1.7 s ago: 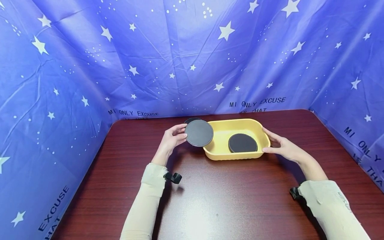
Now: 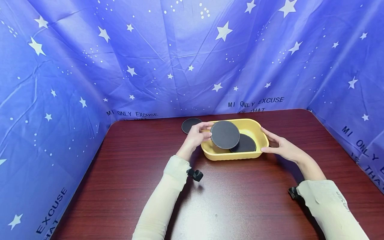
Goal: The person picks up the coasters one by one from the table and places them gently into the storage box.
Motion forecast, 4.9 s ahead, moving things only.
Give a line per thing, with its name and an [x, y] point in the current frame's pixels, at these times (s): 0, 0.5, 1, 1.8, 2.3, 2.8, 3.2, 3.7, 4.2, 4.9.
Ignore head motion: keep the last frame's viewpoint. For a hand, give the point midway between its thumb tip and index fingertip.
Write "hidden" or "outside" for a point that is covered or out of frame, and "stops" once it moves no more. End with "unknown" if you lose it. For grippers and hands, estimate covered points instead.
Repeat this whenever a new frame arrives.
round black coaster: [225, 135] [232, 137] [235, 139] [239, 143] stops
left hand: [215, 130] [224, 132] [228, 134] [231, 137] [231, 134] [225, 128] [217, 122] [207, 119] [198, 118] [191, 122]

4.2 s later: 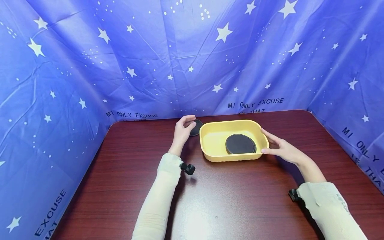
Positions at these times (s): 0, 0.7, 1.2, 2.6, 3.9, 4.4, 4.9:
left hand: [198, 119] [191, 123] [189, 126] [191, 127] [181, 130] stops

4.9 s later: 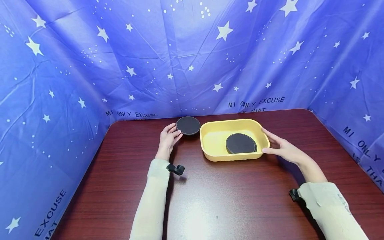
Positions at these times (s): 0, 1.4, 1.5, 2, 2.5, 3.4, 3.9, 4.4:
round black coaster: [188, 125] [195, 122] [197, 122] [208, 127] [218, 133] [233, 140] [236, 140] [238, 142]
left hand: [180, 128] [185, 123] [187, 123] [197, 127] [208, 130] [225, 134] [228, 135] [230, 137]

